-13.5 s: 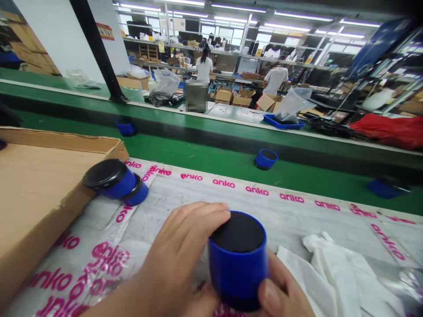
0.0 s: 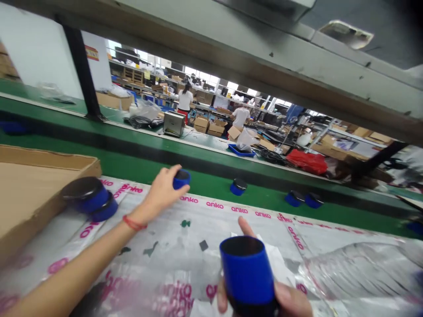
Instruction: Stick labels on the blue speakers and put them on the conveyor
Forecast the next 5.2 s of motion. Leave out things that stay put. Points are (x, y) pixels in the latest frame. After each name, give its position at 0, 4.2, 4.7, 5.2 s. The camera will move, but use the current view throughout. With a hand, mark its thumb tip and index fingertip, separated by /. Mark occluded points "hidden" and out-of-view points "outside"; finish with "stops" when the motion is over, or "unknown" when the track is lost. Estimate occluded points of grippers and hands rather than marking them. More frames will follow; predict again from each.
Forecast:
blue speaker with black ends: (248, 273) hidden hidden (150, 234)

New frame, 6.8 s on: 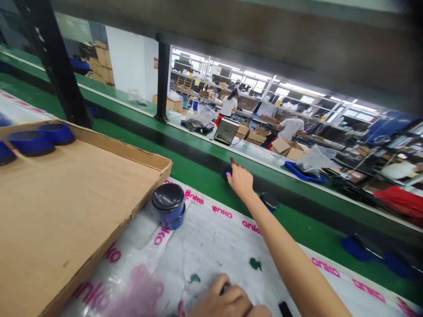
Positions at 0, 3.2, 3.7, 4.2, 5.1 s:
blue speaker with black ends: (228, 174) (206, 160) stops
blue speaker with black ends: hidden outside outside outside (257, 178)
left hand: outside/(259, 315) outside/(266, 286) outside outside/(277, 283) (254, 305)/(259, 298)

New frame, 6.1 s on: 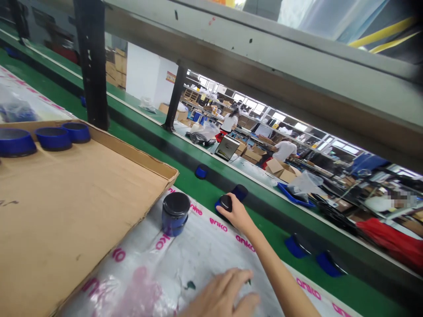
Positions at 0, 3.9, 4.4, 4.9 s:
blue speaker with black ends: (224, 205) outside outside outside
right hand: (220, 204)/(222, 197) outside outside outside

